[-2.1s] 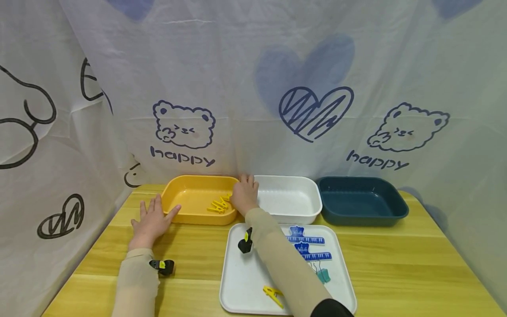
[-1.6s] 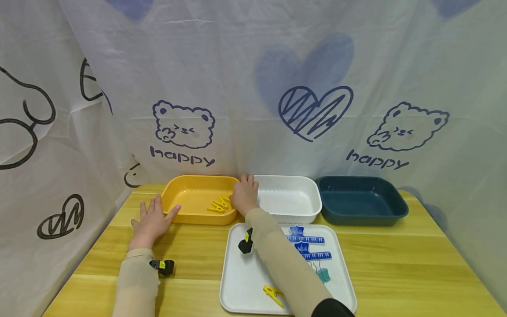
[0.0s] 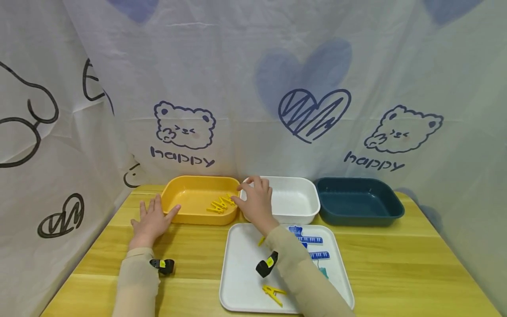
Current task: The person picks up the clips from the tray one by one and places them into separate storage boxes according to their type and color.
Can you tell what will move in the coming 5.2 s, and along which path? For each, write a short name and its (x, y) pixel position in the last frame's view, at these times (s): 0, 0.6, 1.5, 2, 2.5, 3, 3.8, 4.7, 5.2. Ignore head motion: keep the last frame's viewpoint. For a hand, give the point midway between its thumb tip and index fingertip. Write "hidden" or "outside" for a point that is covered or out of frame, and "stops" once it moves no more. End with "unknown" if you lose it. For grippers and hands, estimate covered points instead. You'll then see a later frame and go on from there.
yellow clothespin: (262, 240) (262, 240) (262, 240) (262, 240) (265, 238) (265, 239) (260, 235) (241, 225) (227, 216)
right hand: (234, 192) (242, 204) (256, 222) (262, 230) (263, 234) (263, 234) (260, 231) (244, 223) (231, 217)

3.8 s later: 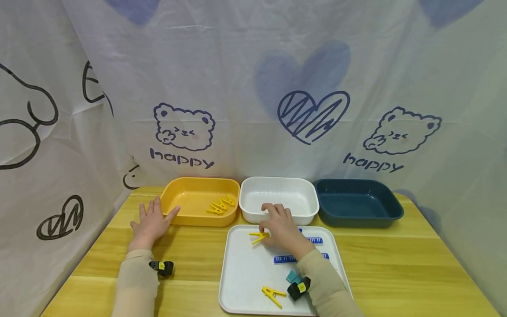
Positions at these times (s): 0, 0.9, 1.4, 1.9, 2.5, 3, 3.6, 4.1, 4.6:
yellow clothespin: (259, 237) (241, 227) (226, 218) (217, 211) (207, 207) (201, 206) (197, 209) stops
right hand: (259, 233) (243, 225) (231, 218) (221, 210) (212, 207) (206, 207) (202, 208) stops

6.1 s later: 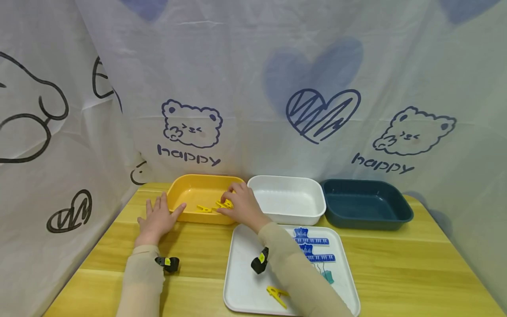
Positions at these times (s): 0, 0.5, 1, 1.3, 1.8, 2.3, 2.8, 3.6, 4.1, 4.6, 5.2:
large yellow clothespin: (277, 295) (277, 295) (277, 295) (277, 295) (277, 295) (277, 295) (277, 295) (277, 295) (275, 293) (272, 284) (263, 272)
right hand: (220, 205) (232, 213) (243, 225) (250, 232) (263, 244) (272, 257) (277, 269) (283, 287) (282, 281) (278, 273) (269, 262)

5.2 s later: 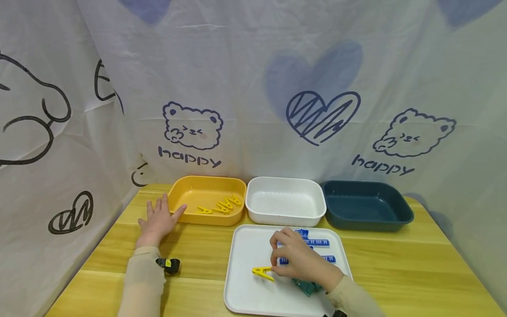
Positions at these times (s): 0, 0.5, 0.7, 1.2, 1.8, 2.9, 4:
large yellow clothespin: (263, 273) (251, 261) (246, 255) (237, 242) (228, 226) (218, 208) (206, 202)
right hand: (269, 263) (258, 253) (254, 247) (245, 236) (237, 223) (225, 207) (213, 201)

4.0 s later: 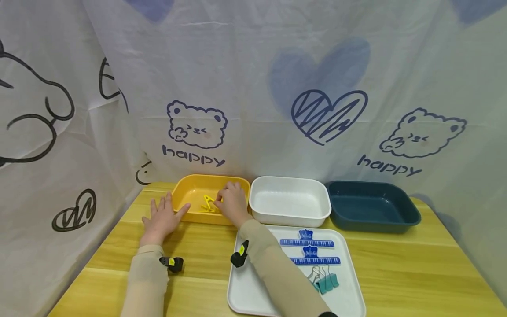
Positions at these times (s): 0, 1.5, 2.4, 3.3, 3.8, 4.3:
right hand: (216, 200) (218, 200) (218, 196) (224, 196) (230, 199) (237, 203)

